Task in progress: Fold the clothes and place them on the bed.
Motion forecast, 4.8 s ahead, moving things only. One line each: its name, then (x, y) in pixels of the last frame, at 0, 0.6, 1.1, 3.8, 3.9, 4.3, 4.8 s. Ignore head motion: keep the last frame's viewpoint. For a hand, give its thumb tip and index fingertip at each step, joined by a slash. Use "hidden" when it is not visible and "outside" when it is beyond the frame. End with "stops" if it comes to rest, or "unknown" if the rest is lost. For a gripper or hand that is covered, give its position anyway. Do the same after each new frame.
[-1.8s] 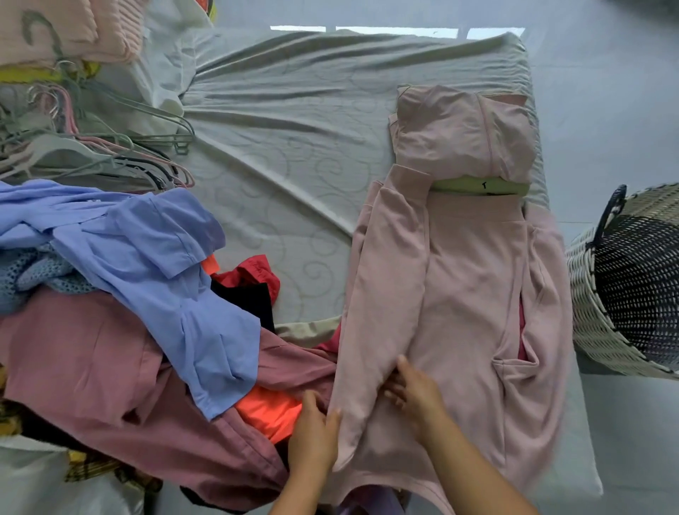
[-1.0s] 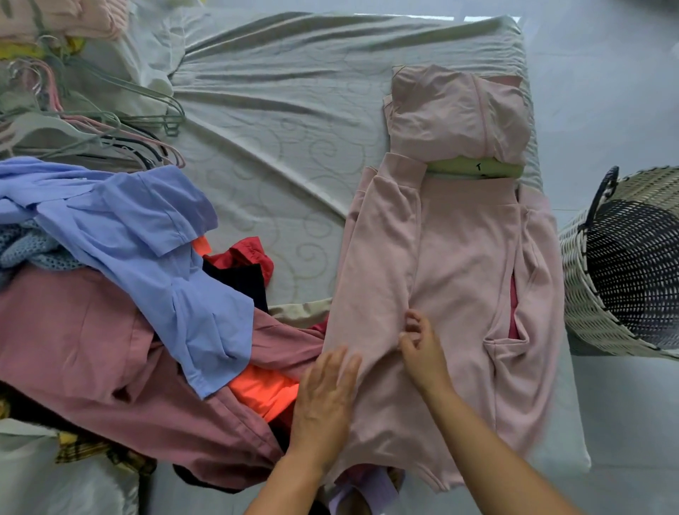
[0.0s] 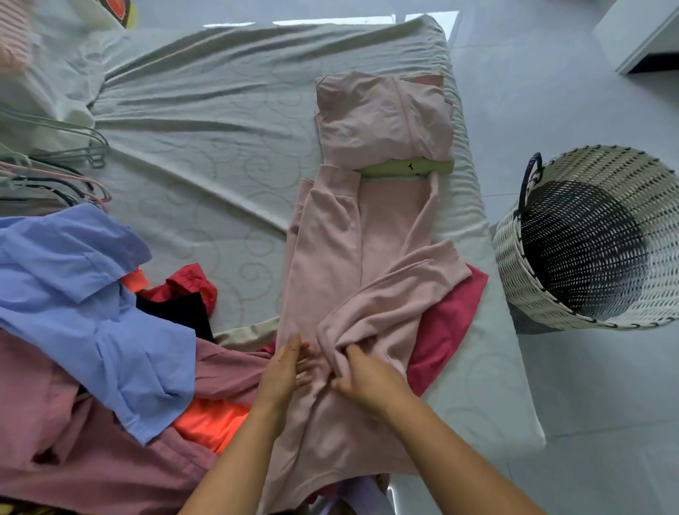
pink sweatshirt with QZLOONG print: (361, 329) (362, 316) (344, 304) (341, 347) (339, 357) (343, 359) (346, 328)
left hand: (304, 329)/(315, 343) (364, 304)/(362, 306) (286, 263)/(282, 284) unknown
right hand: (332, 378)/(343, 350) (426, 267)/(433, 267) (396, 203)/(424, 209) (305, 441)/(312, 435) (293, 452)/(307, 427) (308, 441)/(309, 443) (387, 357)/(381, 354)

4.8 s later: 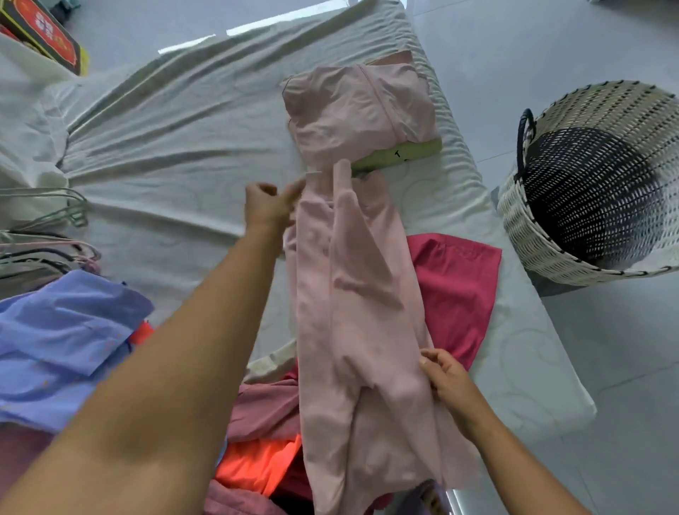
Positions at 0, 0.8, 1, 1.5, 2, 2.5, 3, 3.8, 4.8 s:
pink sweatshirt with QZLOONG print: (366, 340) (364, 303) (361, 298) (362, 292) (362, 296) (365, 288) (362, 304) (363, 297) (367, 344)
left hand: (313, 193)/(291, 199) (348, 294)/(345, 304) (342, 301)/(347, 303) (355, 312)/(346, 313) (351, 304)/(354, 304) (362, 315)/(357, 326) (353, 326)/(348, 337) (347, 300)/(337, 293) (328, 411)/(303, 402)
right hand: (415, 358)/(408, 357) (380, 214)/(373, 218) (364, 192)/(363, 197) (365, 173)/(373, 178) (380, 207)/(395, 205) (363, 127)/(377, 118) (342, 246)/(333, 221) (353, 209)/(352, 198) (413, 392)/(435, 379)

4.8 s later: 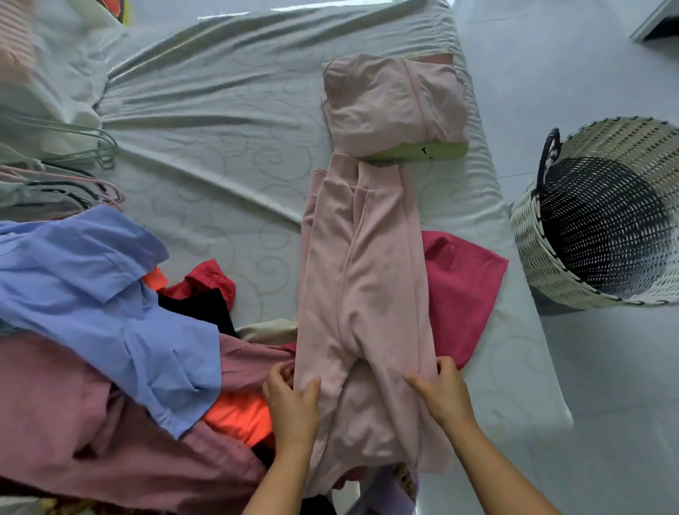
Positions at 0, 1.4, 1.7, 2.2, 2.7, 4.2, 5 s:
pink sweatshirt with QZLOONG print: (366, 324) (370, 279) (371, 283) (365, 284) (365, 281) (393, 151) (429, 133)
lavender-blue polo shirt: (106, 303) (106, 303) (106, 303) (106, 303) (106, 303) (106, 303) (87, 285)
left hand: (320, 379)/(297, 367) (323, 219)/(300, 215) (324, 181)/(316, 187) (325, 177)/(307, 175) (331, 226)/(331, 225) (374, 140)/(356, 123) outside
right hand: (402, 376)/(425, 368) (409, 219)/(436, 199) (409, 179)/(419, 184) (412, 180)/(417, 187) (395, 222)/(396, 217) (427, 117)/(430, 101) (128, 281)/(131, 276)

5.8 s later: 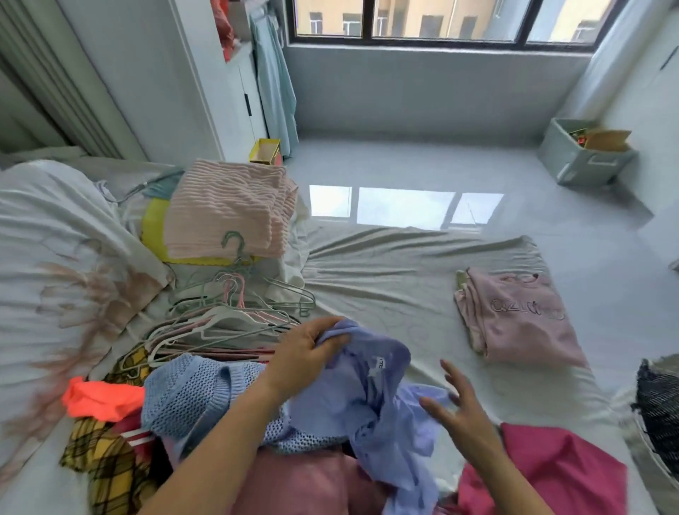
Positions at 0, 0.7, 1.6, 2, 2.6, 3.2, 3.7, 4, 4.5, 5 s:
lavender-blue polo shirt: (366, 404) (514, 440) (599, 373) (637, 378) (664, 395) (628, 401) (624, 412) (620, 420) (671, 406) outside
left hand: (355, 333)/(363, 325) (388, 298)/(390, 273) (554, 267)/(546, 190) (576, 137)/(564, 148) (620, 161)/(624, 168) (599, 178)/(608, 187) (629, 193)/(625, 200) (630, 201)/(627, 207) (618, 221)/(664, 212) outside
right hand: (419, 397)/(434, 360) (658, 305)/(625, 279) outside outside outside (644, 227)/outside (640, 241)/(649, 243) (638, 250)/(670, 270) outside outside/(622, 319)

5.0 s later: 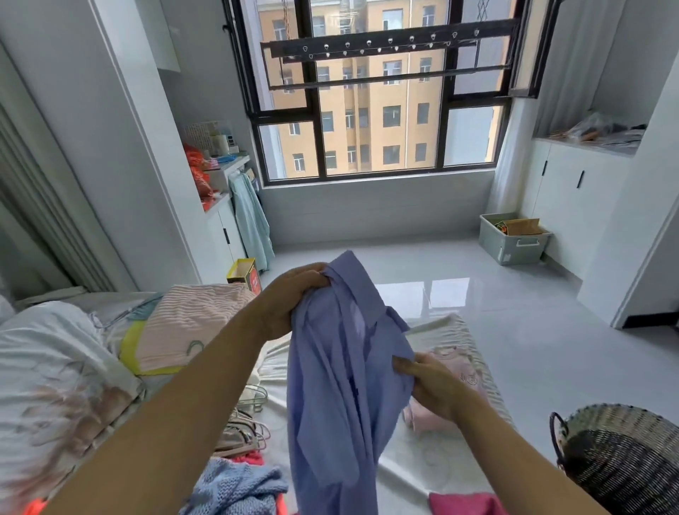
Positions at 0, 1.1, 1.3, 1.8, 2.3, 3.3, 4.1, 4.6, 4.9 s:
lavender-blue polo shirt: (342, 382) (387, 388) (373, 393) (380, 408) (456, 412) (478, 462) (468, 415) outside outside
left hand: (337, 286)/(346, 280) (303, 270)/(314, 269) (315, 290)/(323, 294) (283, 314)/(285, 314) (342, 366)/(341, 361) (339, 352)/(341, 349) (349, 422)/(362, 420) outside outside
right hand: (391, 367)/(377, 361) (457, 366)/(477, 367) (452, 333)/(476, 339) (458, 325)/(461, 329) (542, 325)/(545, 329) (550, 331)/(553, 331) (570, 424)/(575, 427) outside unknown

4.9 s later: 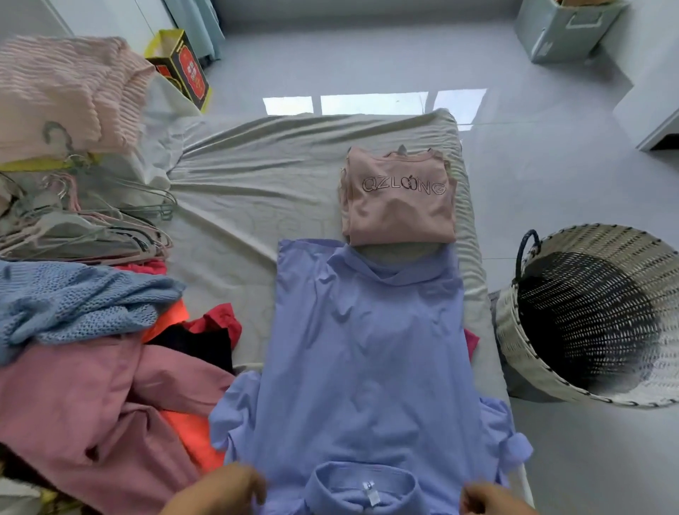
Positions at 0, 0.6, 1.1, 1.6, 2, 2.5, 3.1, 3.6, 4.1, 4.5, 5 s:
lavender-blue polo shirt: (368, 377) (368, 332) (371, 325) (369, 348) (374, 369) (372, 380) (372, 380) (392, 379) (391, 355) (392, 356) (396, 377)
left hand: (261, 503)/(262, 500) (286, 256)/(280, 258) (281, 247)/(269, 241) (256, 338)/(247, 338) (244, 416)/(235, 399) (235, 409)/(225, 412) (277, 412)/(271, 387) (311, 350)/(309, 356) (294, 254)/(290, 265) (320, 226)/(318, 232) (332, 369)/(316, 351)

